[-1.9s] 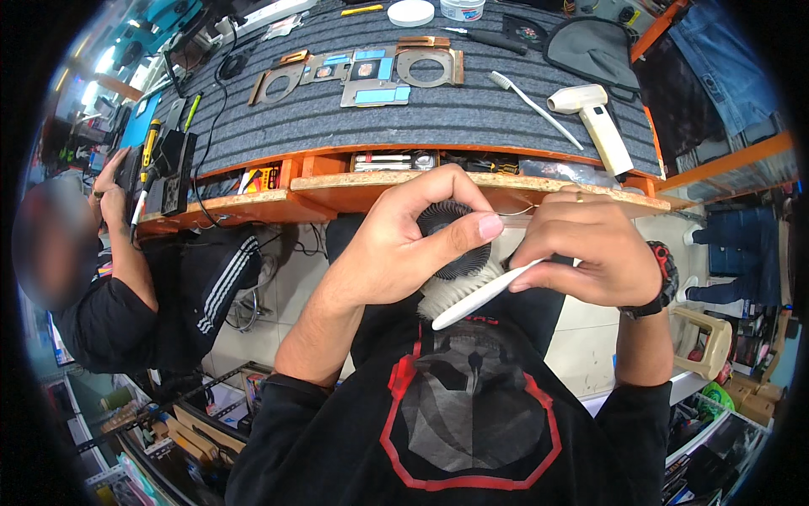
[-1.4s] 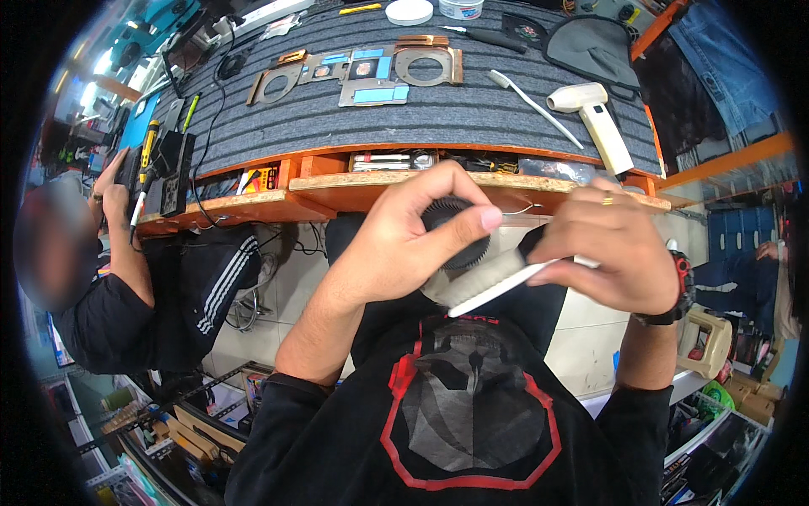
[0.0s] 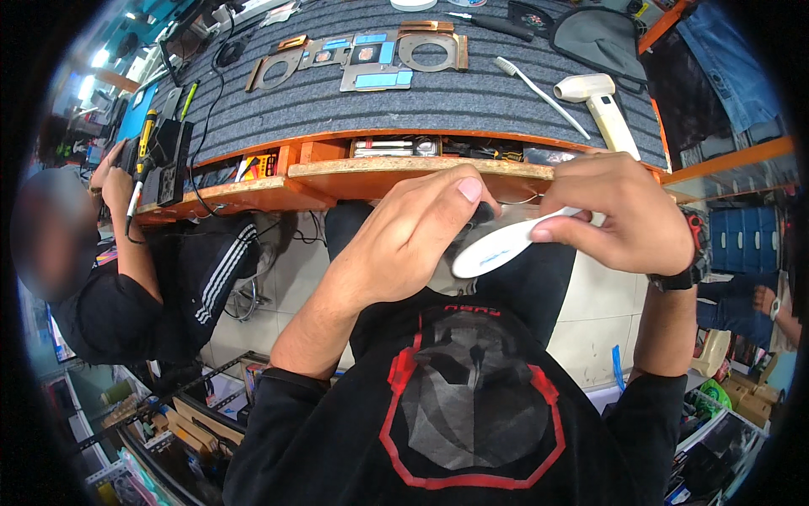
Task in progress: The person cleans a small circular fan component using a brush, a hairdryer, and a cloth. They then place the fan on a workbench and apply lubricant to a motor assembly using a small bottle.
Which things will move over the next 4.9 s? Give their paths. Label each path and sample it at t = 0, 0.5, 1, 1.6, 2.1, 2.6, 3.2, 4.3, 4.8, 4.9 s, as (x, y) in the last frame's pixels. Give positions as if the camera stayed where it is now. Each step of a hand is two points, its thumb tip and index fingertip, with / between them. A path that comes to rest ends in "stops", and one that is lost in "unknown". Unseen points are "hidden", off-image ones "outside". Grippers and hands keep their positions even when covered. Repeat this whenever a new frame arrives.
small black circular fan rotor: (475, 220) (476, 219) (472, 220) (452, 229) (466, 219) (454, 213) (440, 206) (426, 143) stops
white oval hairbrush: (516, 239) (515, 237) (517, 235) (530, 203) (520, 226) (518, 223) (530, 175) (476, 167) (488, 154) (481, 162)
left hand: (465, 183)/(481, 212) (470, 181)/(485, 214) (466, 182)/(481, 216) (467, 186)/(468, 202) (464, 187)/(468, 212) (467, 199)/(460, 214) (425, 147)/(469, 183) (399, 109)/(444, 114) (405, 106)/(460, 111) (405, 107)/(464, 110)
right hand: (543, 239)/(555, 225) (542, 239)/(552, 223) (540, 237)/(553, 222) (559, 215)/(571, 191) (549, 233)/(560, 208) (546, 233)/(558, 205) (568, 186)/(571, 170) (497, 173)/(503, 226) (504, 167)/(509, 218) (506, 167)/(509, 215)

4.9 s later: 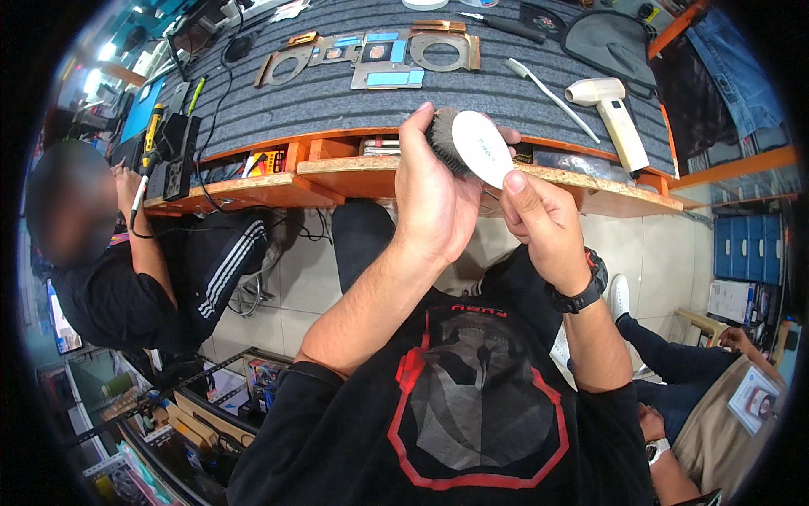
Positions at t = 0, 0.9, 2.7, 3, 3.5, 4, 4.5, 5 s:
white oval hairbrush: (494, 163) (488, 170) (499, 183) (507, 171) (486, 158) (482, 156) (484, 162) (485, 171)
left hand: (420, 106)/(479, 111) (417, 107)/(463, 120) (418, 99)/(477, 115) (429, 99)/(492, 120) (409, 97)/(482, 112) (417, 98)/(486, 116) (414, 98)/(485, 114) (416, 91)/(478, 105)
right hand: (519, 169)/(520, 217) (510, 182)/(510, 217) (525, 184)/(528, 234) (529, 178)/(529, 230) (508, 169)/(505, 229) (509, 168)/(507, 228) (509, 175)/(503, 227) (505, 186)/(504, 226)

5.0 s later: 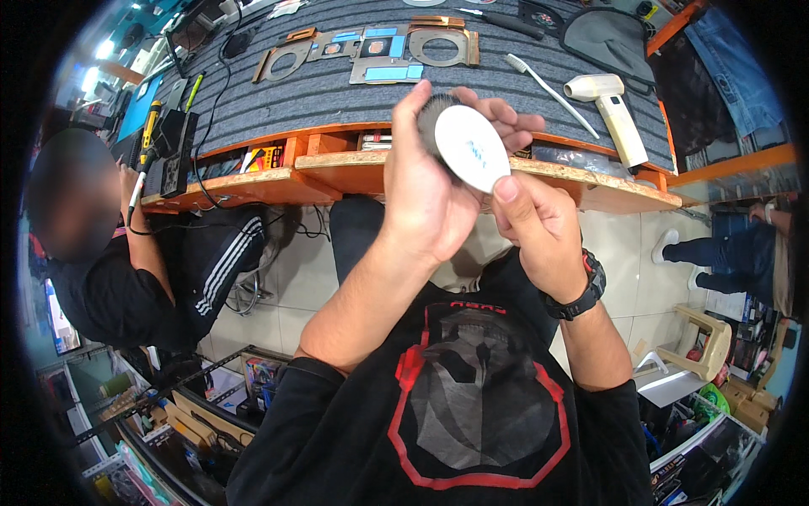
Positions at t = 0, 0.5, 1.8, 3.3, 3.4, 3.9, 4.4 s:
small black circular fan rotor: (434, 126) (442, 146) (422, 169) (482, 191) (486, 193) stops
white oval hairbrush: (485, 164) (510, 181) (525, 98) stops
cream handheld hairdryer-style blower: (611, 110) (611, 110) (609, 109) (598, 185) (595, 186) (608, 194) (612, 202)
left hand: (417, 85)/(479, 99) (409, 91)/(515, 111) (383, 114)/(453, 149) (484, 195)/(487, 157) (488, 204)/(492, 156) (487, 211)/(483, 171) (490, 212)/(480, 169)
right hand: (506, 180)/(505, 220) (519, 197)/(525, 220) (611, 134)/(633, 112) (594, 214)/(644, 192) (596, 213)/(648, 194) (603, 217)/(668, 211) (603, 221)/(670, 220)

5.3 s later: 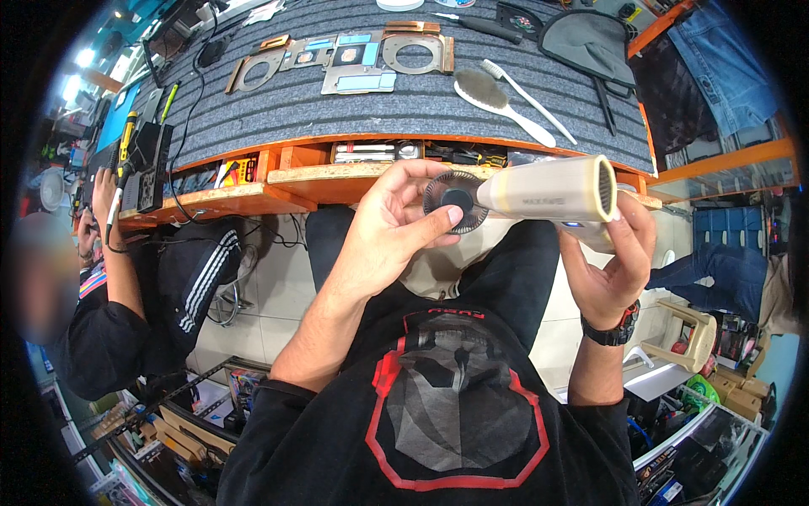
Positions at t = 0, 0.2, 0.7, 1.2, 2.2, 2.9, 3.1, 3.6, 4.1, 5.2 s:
small black circular fan rotor: (456, 202) (456, 196) (450, 196) (452, 200) (452, 202) (457, 203) (457, 206) (455, 201) (437, 202) (447, 181)
cream handheld hairdryer-style blower: (564, 197) (568, 189) (551, 193) (561, 196) (566, 204) (569, 211) (570, 215) (573, 221) (606, 196) (589, 140)
left hand: (454, 209)/(446, 169) (455, 209)/(445, 162) (453, 205)/(443, 156) (455, 210)/(433, 152) (455, 212)/(444, 171) (449, 213)/(443, 166) (448, 216)/(443, 174) (450, 213)/(443, 170) (434, 195)/(444, 169) (425, 148)/(464, 152)
right hand: (570, 220)/(614, 207) (574, 215)/(614, 199) (568, 212)/(604, 196) (572, 214)/(613, 200) (572, 219)/(615, 210) (572, 221)/(619, 216) (571, 221)/(618, 219) (571, 224)/(617, 222) (553, 223)/(565, 208) (565, 192)/(625, 172)

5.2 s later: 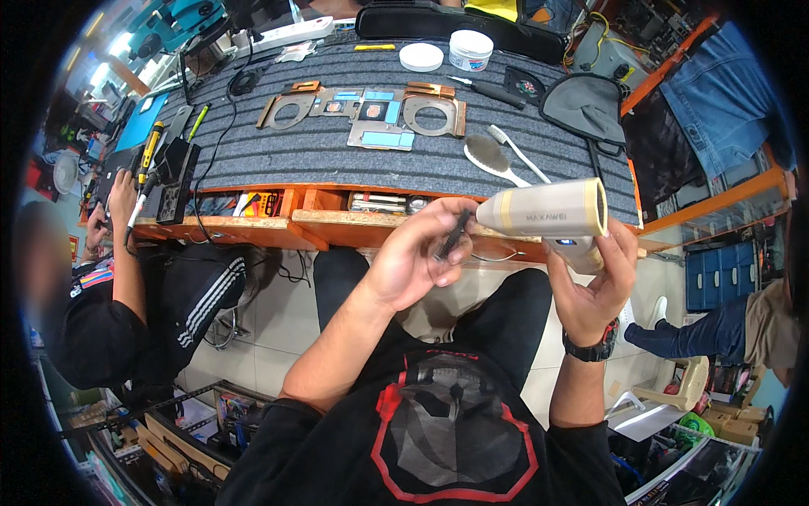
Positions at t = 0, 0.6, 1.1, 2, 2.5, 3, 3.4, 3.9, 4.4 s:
small black circular fan rotor: (454, 235) (455, 241) (444, 235) (312, 149) (304, 152) stops
cream handheld hairdryer-style blower: (556, 218) (557, 228) (524, 236) (576, 171) (567, 163) stops
yellow and grey microfiber cloth: (583, 108) (583, 108) (583, 108) (583, 108) (579, 105) (659, 129) (554, 266) (615, 231) (537, 79)
left hand: (437, 206)/(469, 210) (459, 237)/(465, 198) (455, 232)/(460, 192) (316, 151)/(319, 122) (296, 146)/(294, 126) (483, 157)/(470, 95) (565, 163)/(572, 172) (511, 86)/(484, 76) (486, 71)/(486, 17)
right hand: (553, 246)/(601, 228) (559, 252)/(597, 238) (548, 253)/(565, 237) (579, 203)/(594, 176) (586, 124)/(590, 111) (701, 105)/(682, 88) (636, 232)/(589, 180) (652, 194)/(635, 147) (536, 66)/(521, 45)

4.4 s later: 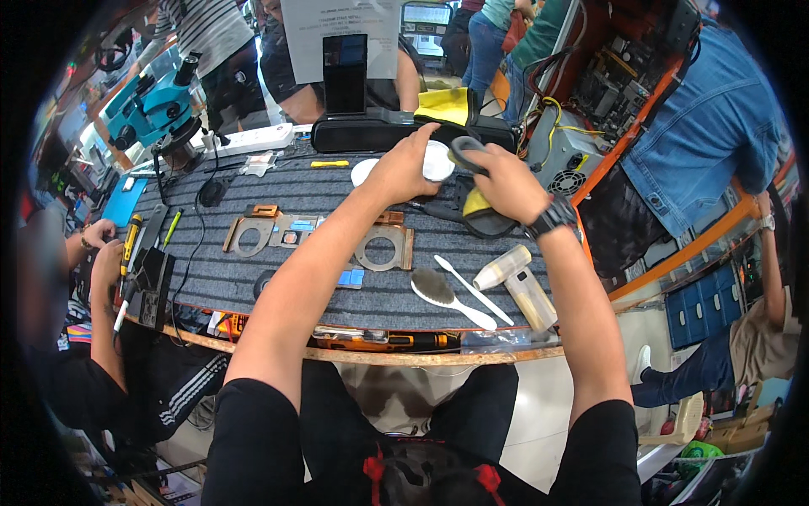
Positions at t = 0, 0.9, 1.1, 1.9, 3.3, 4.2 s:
small black circular fan rotor: (263, 286) (263, 286) (263, 286) (266, 298) (354, 393) (350, 405)
yellow and grey microfiber cloth: (483, 190) (478, 164) (519, 207) (457, 171) (391, 404) (382, 401)
left hand: (435, 184)/(432, 123) (385, 173)/(363, 117) (286, 255)/(265, 233) (263, 307)/(269, 283) (322, 354)/(380, 362) (324, 365)/(379, 363)
right hand: (482, 177)/(465, 155) (473, 157)/(458, 149) (513, 192)/(483, 168) (448, 161)/(440, 149) (414, 414)/(382, 399) (390, 415)/(370, 393)

